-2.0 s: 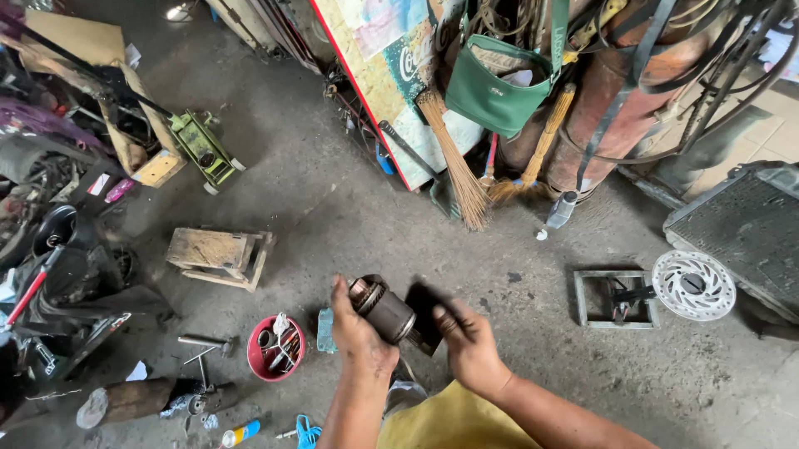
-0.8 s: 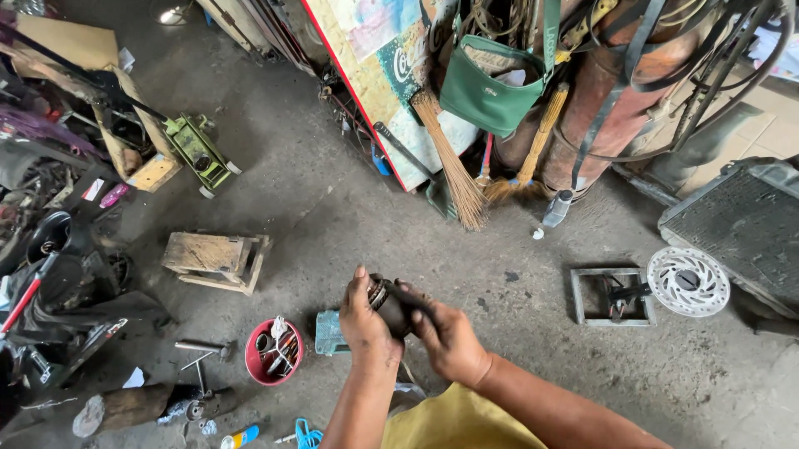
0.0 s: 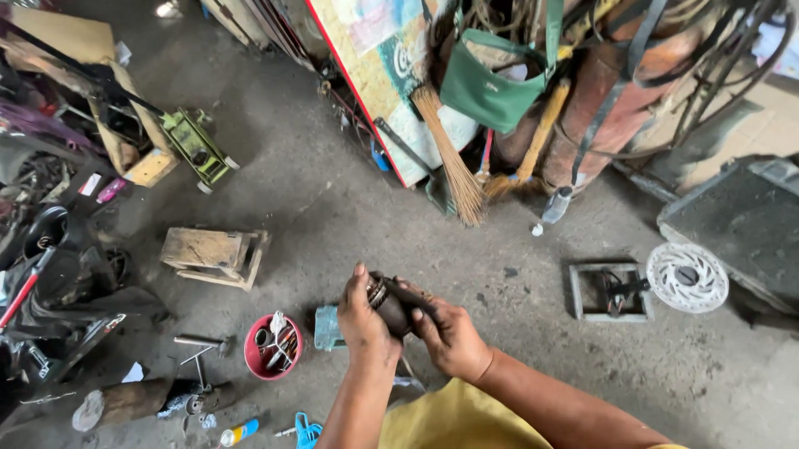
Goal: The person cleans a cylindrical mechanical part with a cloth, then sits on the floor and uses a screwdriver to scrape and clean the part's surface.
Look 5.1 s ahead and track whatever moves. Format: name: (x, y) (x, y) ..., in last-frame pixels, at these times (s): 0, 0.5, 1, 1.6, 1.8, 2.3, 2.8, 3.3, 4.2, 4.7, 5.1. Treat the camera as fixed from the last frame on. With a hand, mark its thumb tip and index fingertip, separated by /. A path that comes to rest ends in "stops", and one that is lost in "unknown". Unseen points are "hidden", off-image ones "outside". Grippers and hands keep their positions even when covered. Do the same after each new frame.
cylindrical metal motor armature: (388, 307) (389, 306) (379, 296) (392, 310) (388, 311) (375, 290) (322, 263) (217, 230) (184, 168) (209, 140) (239, 148)
dark sandpaper sheet with tan backing: (409, 297) (435, 275) (410, 305) (423, 295) (421, 295) (391, 292) (330, 274) (240, 238) (209, 166) (244, 138) (254, 128)
left hand: (357, 275)/(369, 278) (347, 278)/(365, 278) (350, 276)/(365, 276) (360, 279)/(371, 286) (356, 281)/(368, 288) (368, 274)/(377, 277) (312, 242)/(320, 252) (211, 213)/(226, 217) (146, 150)/(162, 151) (174, 116)/(189, 128) (205, 122)/(214, 127)
right hand: (415, 315)/(401, 293) (452, 282)/(431, 275) (419, 337)/(412, 313) (447, 299)/(424, 286) (454, 305)/(408, 273) (377, 313)/(387, 269) (311, 301)/(342, 254) (221, 206)/(228, 228) (187, 195)/(186, 165) (221, 161)/(228, 139) (260, 133)/(252, 126)

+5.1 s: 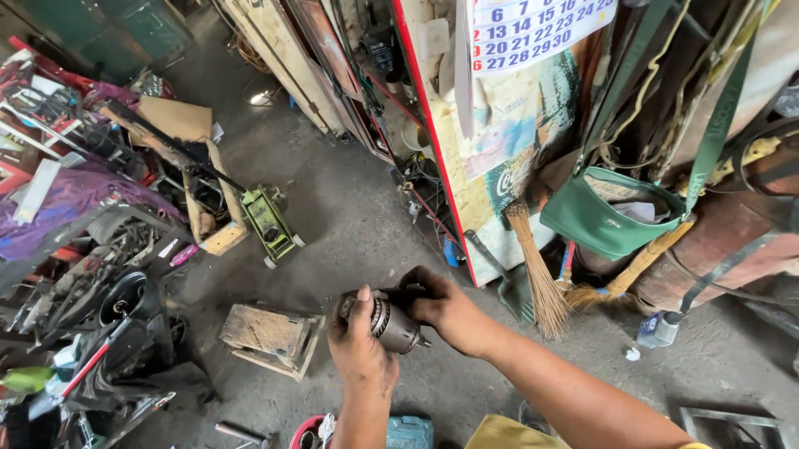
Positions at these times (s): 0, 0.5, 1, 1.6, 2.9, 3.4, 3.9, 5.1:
cylindrical metal motor armature: (391, 326) (354, 310) (364, 312) (361, 308) (364, 310) (383, 341) (407, 346) (369, 341)
dark sandpaper sheet with tan backing: (406, 301) (363, 303) (369, 297) (365, 294) (370, 302) (431, 299) (490, 319) (390, 346)
left hand: (361, 297)/(364, 298) (345, 290)/(351, 290) (351, 296)/(363, 295) (343, 291)/(358, 288) (349, 295)/(363, 295) (341, 317)/(361, 314) (365, 321)/(387, 317) (352, 322)/(362, 321)
right hand: (414, 310)/(401, 295) (379, 353)/(372, 305) (391, 326)/(381, 289) (388, 338)/(378, 296) (392, 335)/(384, 299) (465, 287)/(433, 284) (529, 349)/(532, 324) (419, 390)/(391, 315)

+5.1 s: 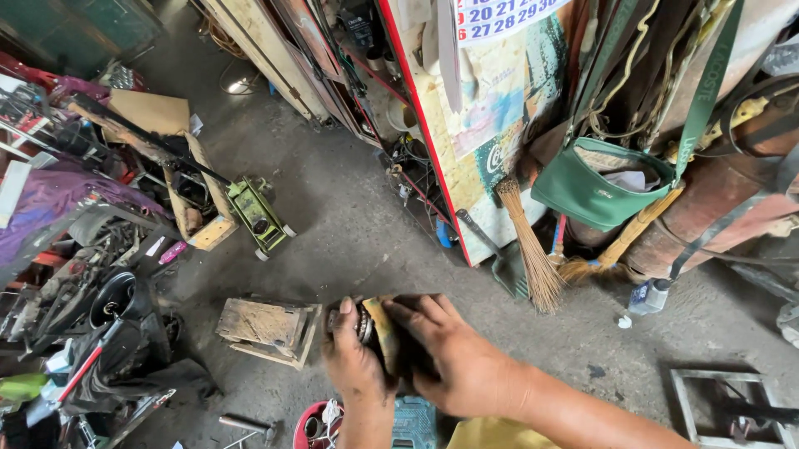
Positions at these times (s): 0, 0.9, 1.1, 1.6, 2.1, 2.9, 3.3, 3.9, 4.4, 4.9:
cylindrical metal motor armature: (365, 328) (382, 342) (382, 329) (380, 364) (366, 382) (287, 403) (273, 309) (203, 290) (149, 313) (78, 361)
dark sandpaper sheet with tan backing: (386, 332) (407, 345) (403, 340) (420, 366) (410, 369) (326, 353) (301, 287) (247, 271) (173, 293) (90, 339)
left hand: (346, 310)/(356, 308) (368, 332)/(372, 321) (366, 315)/(369, 302) (390, 355)/(382, 351) (369, 368)/(368, 361) (272, 379)/(278, 368) (259, 293)/(263, 288) (209, 282)/(212, 273) (149, 304)/(155, 295) (74, 351)/(82, 348)
right hand: (418, 375)/(385, 300) (402, 383)/(393, 354) (389, 374)/(394, 342) (425, 387)/(409, 364) (412, 389)/(399, 363) (323, 376)/(315, 361) (307, 301)/(299, 300) (259, 277)/(243, 280) (182, 305)/(174, 309) (104, 337)/(94, 348)

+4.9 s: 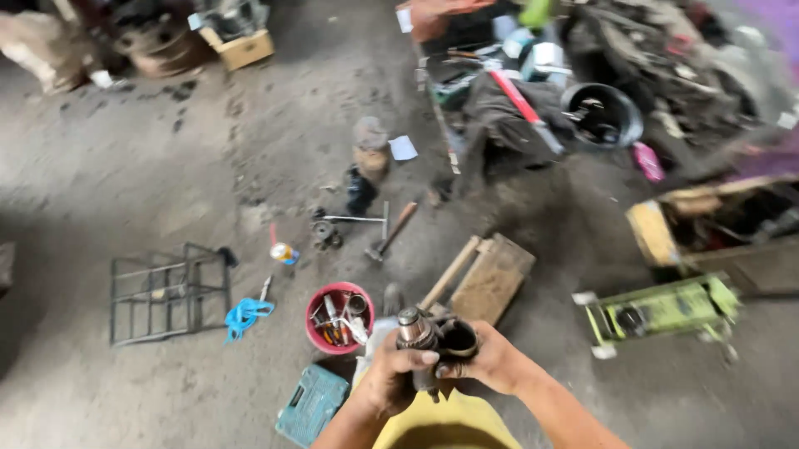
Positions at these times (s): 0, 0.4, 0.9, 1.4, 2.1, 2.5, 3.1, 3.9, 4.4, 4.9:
cylindrical metal motor armature: (418, 342) (335, 201) (299, 230) (332, 214) (313, 239) (340, 235) (387, 239) (393, 229) (416, 197) (432, 174)
dark sandpaper sheet with tan backing: (456, 343) (386, 229) (399, 262) (388, 273) (377, 284) hidden hidden hidden (380, 299) (380, 299)
left hand: (427, 359)/(446, 327) (342, 205)/(363, 191) (314, 228)/(311, 227) (348, 210)/(335, 210) (320, 237)/(303, 240) (353, 227)/(334, 229) (398, 237)/(380, 236) (402, 226)/(381, 220) (379, 339)/(369, 345) (333, 336)/(330, 335)
right hand: (443, 377)/(435, 352) (362, 226)/(353, 218) (382, 239)/(385, 235) unknown

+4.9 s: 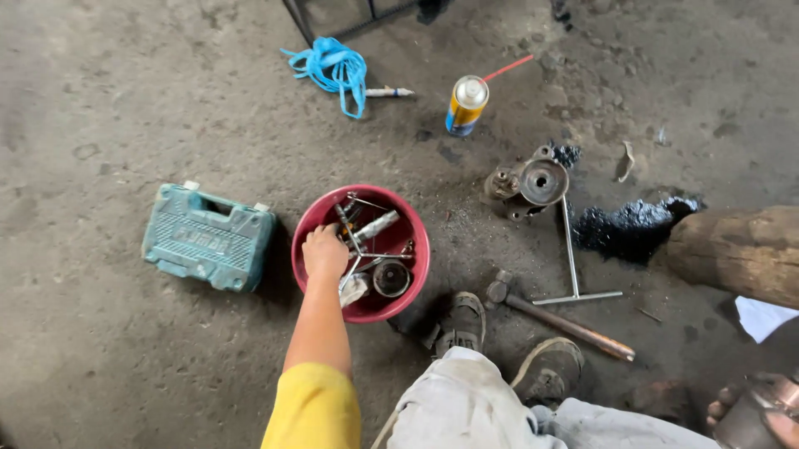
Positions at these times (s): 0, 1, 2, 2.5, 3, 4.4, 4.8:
cylindrical metal motor armature: (762, 418) (732, 427) outside outside outside outside outside
thin screwdriver-like scraper with red handle: (332, 259) (294, 248) outside outside outside outside outside
left hand: (337, 238)/(339, 230) (307, 270)/(281, 234) outside outside/(642, 422) outside/(630, 413) outside/(620, 407) outside/(631, 421)
right hand: outside/(783, 382) outside/(729, 384) outside outside outside outside outside

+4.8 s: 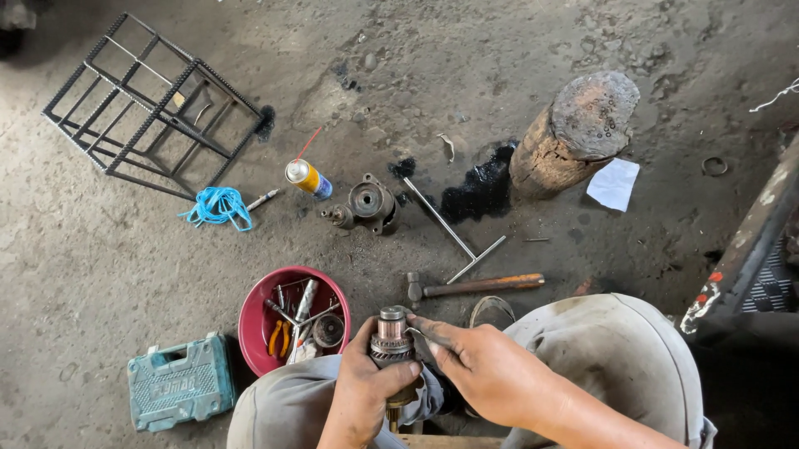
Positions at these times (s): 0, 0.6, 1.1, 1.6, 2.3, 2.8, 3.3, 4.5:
cylindrical metal motor armature: (395, 357) (397, 366) (403, 368) (408, 370) (408, 364) (399, 370) stops
thin screwdriver-like scraper with red handle: (431, 340) (446, 315) (442, 345) (444, 345) (451, 311) (444, 336) (444, 347) (442, 344)
left hand: (410, 371)/(405, 326) (405, 375)/(409, 330) (409, 379)/(410, 325) (414, 381)/(415, 329) (429, 393)/(426, 343) (407, 381)/(407, 327) (414, 382)/(409, 326) (409, 382)/(413, 332)
right hand: (439, 353)/(410, 328) (454, 330)/(423, 302) (449, 352)/(435, 340) (452, 356)/(433, 341) (472, 323)/(441, 306) (460, 344)/(433, 332) (454, 355)/(428, 341) (453, 353)/(428, 341)

